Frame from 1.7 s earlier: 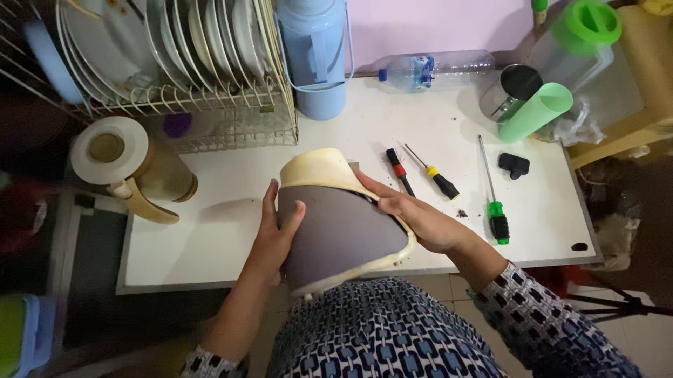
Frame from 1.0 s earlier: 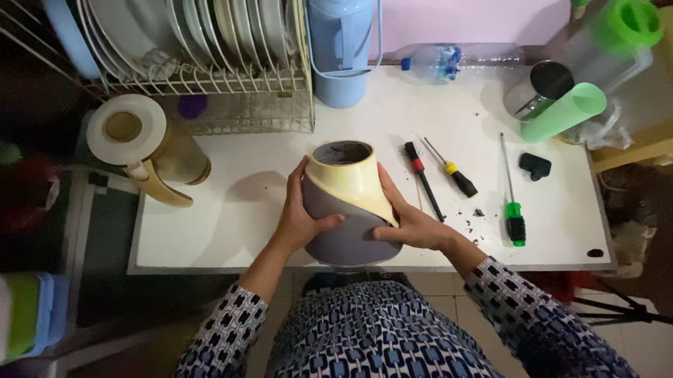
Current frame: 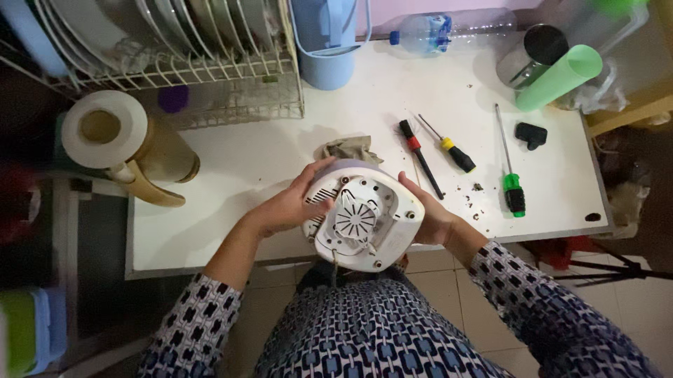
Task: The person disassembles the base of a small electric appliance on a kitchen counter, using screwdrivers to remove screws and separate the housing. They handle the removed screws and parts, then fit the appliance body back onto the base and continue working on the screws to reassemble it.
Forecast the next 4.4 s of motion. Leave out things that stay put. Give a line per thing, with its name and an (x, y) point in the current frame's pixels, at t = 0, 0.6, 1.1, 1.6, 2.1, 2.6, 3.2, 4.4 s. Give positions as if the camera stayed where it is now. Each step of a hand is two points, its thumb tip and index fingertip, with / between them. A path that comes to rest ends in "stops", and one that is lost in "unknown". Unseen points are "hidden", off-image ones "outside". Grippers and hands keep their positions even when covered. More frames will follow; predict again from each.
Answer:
purple and cream blender base: (361, 213) (361, 216) (362, 225) (364, 216) (375, 212) (379, 207) stops
green-handled screwdriver: (509, 172) (509, 172) (509, 175) (531, 158) (495, 155) (445, 138) (373, 145) (369, 149)
left hand: (336, 203)/(333, 159) (336, 206)/(328, 173) (335, 219)/(326, 187) (339, 206)/(326, 179) (352, 202)/(336, 163) (359, 173)/(352, 164) (365, 179)/(362, 160) (372, 184)/(362, 159)
right hand: (402, 174)/(366, 196) (411, 178)/(368, 210) (491, 188)/(524, 177) (528, 185)/(536, 179) (540, 184)/(518, 142) (497, 153)/(470, 120) (407, 158)/(382, 143) (396, 158)/(380, 135)

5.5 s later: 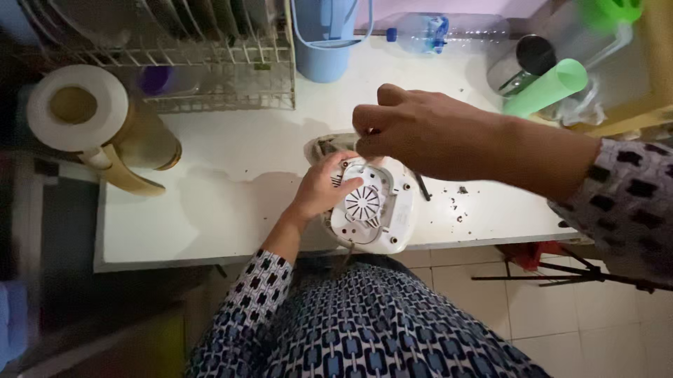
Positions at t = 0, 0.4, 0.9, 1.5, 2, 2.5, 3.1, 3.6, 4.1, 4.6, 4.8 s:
green-handled screwdriver: (369, 159) (371, 161) (378, 153) (376, 147) (375, 153) (381, 156) (385, 154) (388, 143) (380, 134) (381, 141) (383, 155)
left hand: (361, 182)/(355, 155) (360, 182)/(356, 153) (359, 182)/(356, 156) (357, 182)/(353, 154) (357, 183)/(353, 155) (360, 176)/(355, 161) (356, 171)/(354, 165) (350, 171)/(352, 152) stops
right hand: (386, 168)/(349, 149) (388, 153)/(363, 147) (387, 172)/(350, 131) (385, 160)/(384, 122) (388, 151)/(363, 137) (381, 155)/(366, 146) (379, 165)/(340, 126) (375, 160)/(367, 102) (367, 159)/(379, 110) (370, 156)/(374, 115) (378, 159)/(349, 132)

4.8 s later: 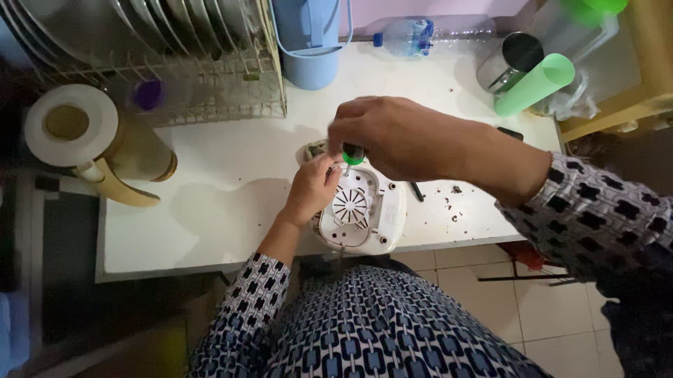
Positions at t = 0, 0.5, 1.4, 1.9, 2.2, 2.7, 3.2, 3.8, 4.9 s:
purple and cream blender base: (355, 207) (355, 208) (354, 207) (354, 209) (351, 210) (349, 216) (345, 218) (335, 221) (319, 221)
green-handled screwdriver: (352, 156) (354, 159) (351, 157) (349, 156) (394, 136) (496, 175) (485, 183) (468, 172) (468, 172)
left hand: (340, 169)/(343, 158) (340, 167)/(341, 160) (340, 169)/(338, 162) (339, 171)/(335, 167) (337, 175)/(330, 161) (322, 201)/(323, 176) (318, 233)/(322, 206) (305, 250)/(304, 213) (303, 266)/(301, 210)
right hand: (357, 161)/(325, 135) (364, 163)/(333, 142) (353, 165)/(348, 134) (346, 160)/(348, 132) (417, 151)/(411, 108) (505, 198)/(498, 193) (485, 197)/(491, 200) (395, 211)/(395, 193) (343, 224)/(339, 202)

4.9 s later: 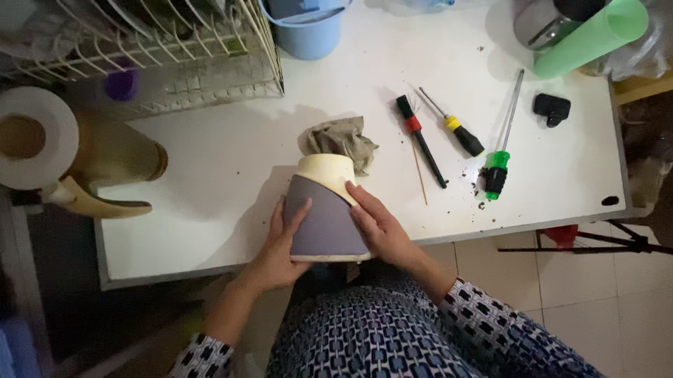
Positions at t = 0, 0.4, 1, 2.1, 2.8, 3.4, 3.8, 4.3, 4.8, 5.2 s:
purple and cream blender base: (328, 210) (330, 208) (329, 205) (329, 198) (317, 196) (318, 191) (314, 191) (318, 195) (323, 200) (321, 201)
left hand: (314, 258)/(307, 199) (347, 218)/(287, 175) (338, 223)/(298, 174) (355, 250)/(347, 187) (337, 240)/(310, 175) (341, 237)/(318, 180) (338, 239)/(319, 186) (342, 242)/(328, 185) (354, 238)/(339, 187) (349, 226)/(334, 196)
right hand: (356, 212)/(350, 187) (359, 218)/(356, 187) (354, 210)/(353, 185) (370, 185)/(354, 173) (338, 224)/(333, 186) (335, 201)/(337, 175) (336, 195)/(332, 173) (346, 192)/(339, 171) (366, 187)/(364, 167) (456, 138)/(466, 107)

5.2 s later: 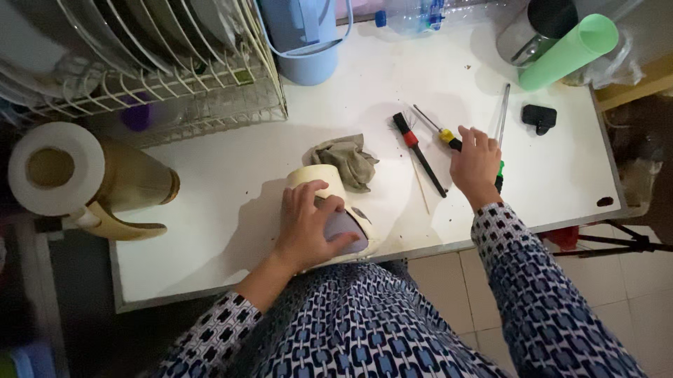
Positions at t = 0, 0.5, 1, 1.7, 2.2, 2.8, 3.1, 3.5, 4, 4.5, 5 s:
purple and cream blender base: (327, 215) (327, 219) (330, 218) (329, 217) (332, 218) (334, 224) (334, 234) stops
yellow and black screwdriver: (447, 136) (441, 165) (409, 225) (395, 208) (387, 197) (401, 196) (405, 208) (413, 209) (416, 234) (395, 239) (396, 231)
left hand: (355, 238)/(339, 210) (338, 220)/(337, 207) (344, 220)/(344, 204) (351, 223)/(351, 204) (347, 226)/(351, 206) (356, 232)/(357, 219) (352, 241)/(357, 227) (353, 245)/(356, 232) (349, 250)/(350, 225) (351, 244)/(351, 217) (354, 242)/(355, 217)
right hand: (452, 150)/(459, 120) (443, 178)/(450, 158) (424, 233)/(409, 214) (399, 243)/(396, 231) (403, 196)/(390, 186) (412, 200)/(403, 187) (416, 207)/(405, 195) (421, 209)/(407, 199) (425, 235)/(419, 217) (408, 237)/(404, 223) (399, 257)/(400, 246)

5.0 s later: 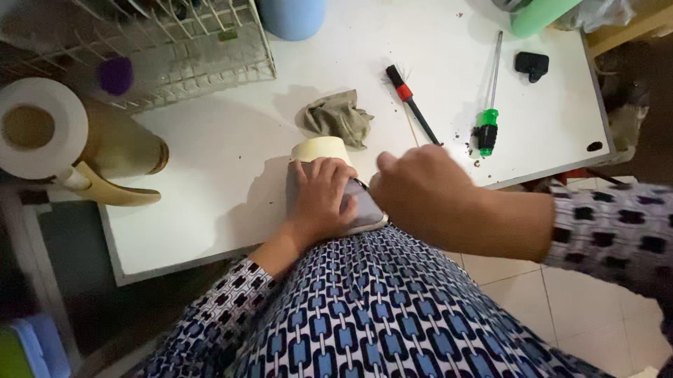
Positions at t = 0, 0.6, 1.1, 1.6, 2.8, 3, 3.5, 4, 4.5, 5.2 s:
purple and cream blender base: (331, 190) (332, 190) (332, 192) (331, 191) (326, 193) (327, 193) (322, 192) (328, 184) (335, 181) (320, 181)
yellow and black screwdriver: (402, 171) (401, 163) (413, 157) (416, 161) (368, 186) (364, 185) (366, 181) (366, 173) (384, 154) (369, 169)
left hand: (354, 200)/(353, 174) (355, 204)/(354, 179) (359, 206)/(363, 179) (355, 208)/(356, 185) (345, 215)/(331, 177) (346, 218)/(338, 184) (338, 219)/(331, 184) (344, 225)/(321, 173) (332, 208)/(305, 159) (303, 202)/(265, 178)
right hand: (402, 206)/(402, 195) (411, 167)/(404, 156) (418, 163)/(412, 150) (420, 164)/(411, 153) (361, 197)/(353, 191) (355, 195)/(355, 186) (352, 194)/(350, 186) (350, 194)/(351, 174) (372, 163)/(368, 158) (361, 184)/(355, 167)

